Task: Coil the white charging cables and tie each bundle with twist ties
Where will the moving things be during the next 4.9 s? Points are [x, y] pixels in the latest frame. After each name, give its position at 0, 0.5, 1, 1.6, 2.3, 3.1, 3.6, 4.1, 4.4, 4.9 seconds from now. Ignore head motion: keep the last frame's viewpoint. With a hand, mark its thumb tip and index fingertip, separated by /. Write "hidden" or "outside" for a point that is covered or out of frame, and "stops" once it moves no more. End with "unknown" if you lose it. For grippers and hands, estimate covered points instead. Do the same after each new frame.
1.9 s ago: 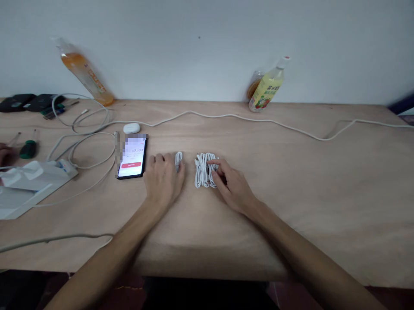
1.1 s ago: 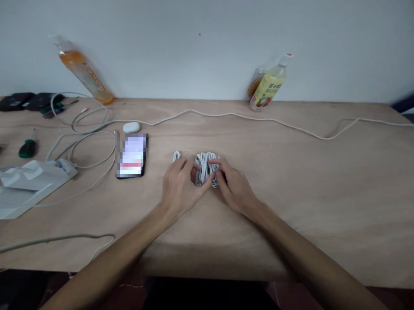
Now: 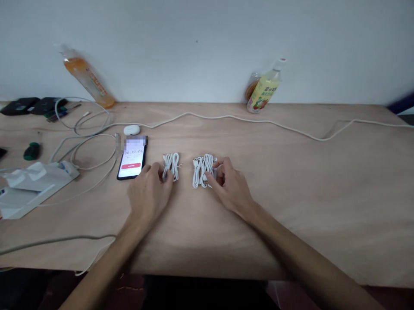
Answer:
coiled white charging cable: [167, 164] [167, 156] [169, 161] [168, 163] [165, 163] [168, 164] stops
coiled white charging cable: [196, 173] [198, 172] [187, 172] [187, 172] [181, 168] [180, 168] [181, 166] [182, 166] [183, 164] [183, 170]
coiled white charging cable: [202, 171] [202, 171] [197, 172] [191, 166] [188, 163] [187, 160] [188, 156] [189, 156] [190, 156] [189, 163]
coiled white charging cable: [209, 165] [210, 165] [205, 166] [200, 163] [197, 161] [198, 158] [196, 156] [199, 157] [199, 157] [199, 165]
left hand: [166, 172]/[164, 178] [193, 168]/[190, 171] [165, 160]/[163, 157] [174, 162]/[164, 157] [170, 162]/[162, 158] [172, 163]/[167, 161] [171, 165]/[167, 163] [172, 164]/[168, 163] [170, 164]/[169, 162] [172, 164]/[172, 162]
right hand: [207, 173]/[213, 169] [209, 170]/[214, 167] [206, 168]/[210, 164] [194, 166]/[202, 159] [188, 168]/[197, 153] [189, 169]/[182, 159] [184, 171]/[175, 171] [181, 172]/[170, 171] [181, 176]/[170, 175] [198, 167]/[193, 153]

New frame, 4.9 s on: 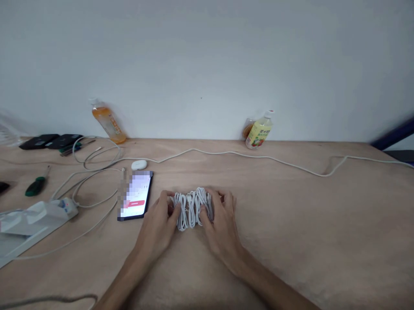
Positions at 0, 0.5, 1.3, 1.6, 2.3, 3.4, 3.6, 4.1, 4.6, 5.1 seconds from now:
coiled white charging cable: [182, 212] [183, 210] [184, 208] [183, 206] [184, 206] [181, 198] [182, 206] stops
coiled white charging cable: [191, 210] [192, 209] [192, 207] [192, 207] [192, 206] [190, 195] [191, 204] stops
coiled white charging cable: [199, 205] [201, 204] [202, 196] [200, 194] [201, 199] [196, 190] [196, 198] [198, 202] stops
left hand: [179, 202]/[178, 198] [178, 199]/[177, 195] [189, 232]/[184, 192] [190, 227]/[184, 191] [176, 188]/[174, 185] [174, 187]/[176, 192] [179, 190]/[178, 193] [186, 197]/[178, 191] [184, 193]/[177, 187] [194, 233]/[187, 181]
right hand: [205, 205]/[200, 190] [212, 205]/[203, 190] [214, 210]/[205, 190] [212, 212]/[205, 191] [203, 207]/[206, 208] [177, 205]/[178, 209] [200, 203]/[201, 201] [207, 203]/[211, 200] [209, 201]/[212, 198] [212, 201]/[215, 199]

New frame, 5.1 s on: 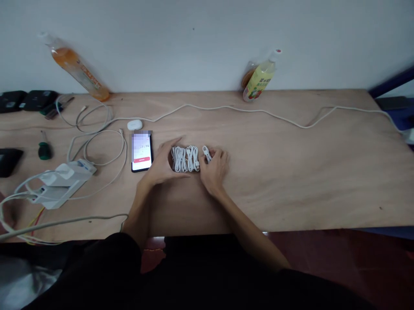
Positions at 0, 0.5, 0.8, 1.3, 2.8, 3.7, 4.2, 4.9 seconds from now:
coiled white charging cable: [207, 154] [205, 152] [201, 154] [193, 155] [217, 149] [214, 150] stops
left hand: [192, 177]/[183, 139] [191, 179]/[186, 142] [189, 178]/[186, 143] [189, 176]/[181, 139] [219, 153]/[218, 147] [219, 152]/[221, 152] [217, 151]/[219, 147] [217, 151]/[216, 148]
right hand: [205, 154]/[208, 152] [198, 155]/[199, 155] [195, 158]/[197, 160] [184, 157]/[187, 155] [217, 145]/[213, 144] [215, 147]/[215, 150] [214, 149]/[215, 150] [212, 151]/[214, 151]

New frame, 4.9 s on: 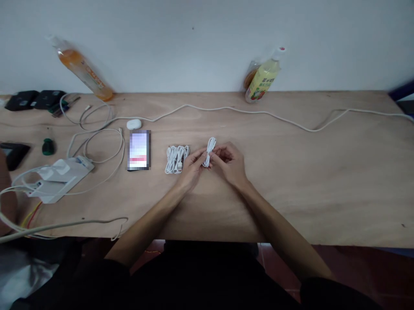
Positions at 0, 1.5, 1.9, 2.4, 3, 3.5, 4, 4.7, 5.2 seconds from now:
white twist tie: hidden hidden [214, 153] [213, 153] [214, 154] hidden hidden [218, 161] [214, 155]
right hand: [208, 152]/[211, 153] [213, 146]/[216, 156] [213, 146]/[217, 149] [212, 156]/[210, 153] [214, 155]/[211, 154] [217, 154]/[211, 154] [213, 153]/[214, 157] [214, 160]/[219, 162] [209, 158]/[214, 156]

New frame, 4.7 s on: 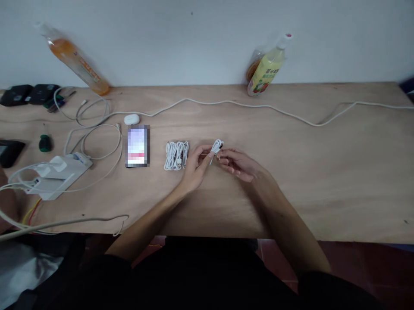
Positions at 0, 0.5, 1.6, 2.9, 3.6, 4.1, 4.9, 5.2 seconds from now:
coiled white charging cable: [215, 150] [209, 147] stops
white twist tie: [218, 158] [214, 151] stops
left hand: [217, 152]/[217, 150] [213, 148]/[211, 146] [210, 147]/[209, 144] [207, 144]/[207, 143] [208, 144]/[206, 143] [208, 146]/[206, 143] [209, 146]/[208, 147] [210, 146]/[209, 146]
right hand: [214, 156]/[219, 158] [209, 154]/[215, 152] [213, 147]/[215, 153] [210, 149]/[209, 152] [205, 152]/[209, 156] [208, 150]/[214, 157] [212, 153]/[206, 153] [215, 153]/[207, 154]

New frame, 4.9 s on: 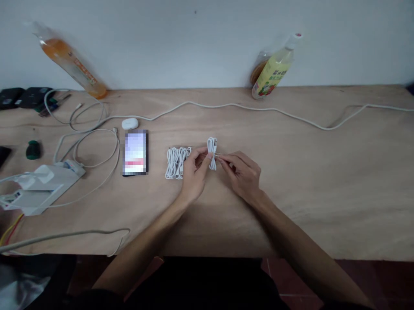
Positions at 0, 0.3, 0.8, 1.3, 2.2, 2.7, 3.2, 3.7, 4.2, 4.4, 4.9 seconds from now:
coiled white charging cable: [212, 152] [213, 153] [218, 153] [211, 162] [197, 158] [198, 157] [198, 158] [204, 159] stops
white twist tie: [218, 156] [219, 157] [225, 157] [219, 159] [227, 149] [224, 153] [222, 153] [222, 156] [221, 156] [223, 158] [222, 161]
left hand: [215, 152]/[214, 153] [216, 153]/[215, 152] [220, 153]/[220, 150] [204, 141]/[217, 150] [225, 155]/[217, 151] [222, 153]/[214, 160] [219, 152]/[210, 166] [227, 156]/[213, 167] [224, 156]/[212, 167] [225, 157]/[219, 165] [227, 155]/[221, 166]
right hand: [219, 160]/[211, 160] [222, 160]/[213, 161] [227, 153]/[223, 155] [216, 158]/[217, 162] [226, 151]/[226, 156] [221, 155]/[226, 162] [234, 150]/[227, 151] [229, 147]/[228, 154] [225, 150]/[224, 153] stops

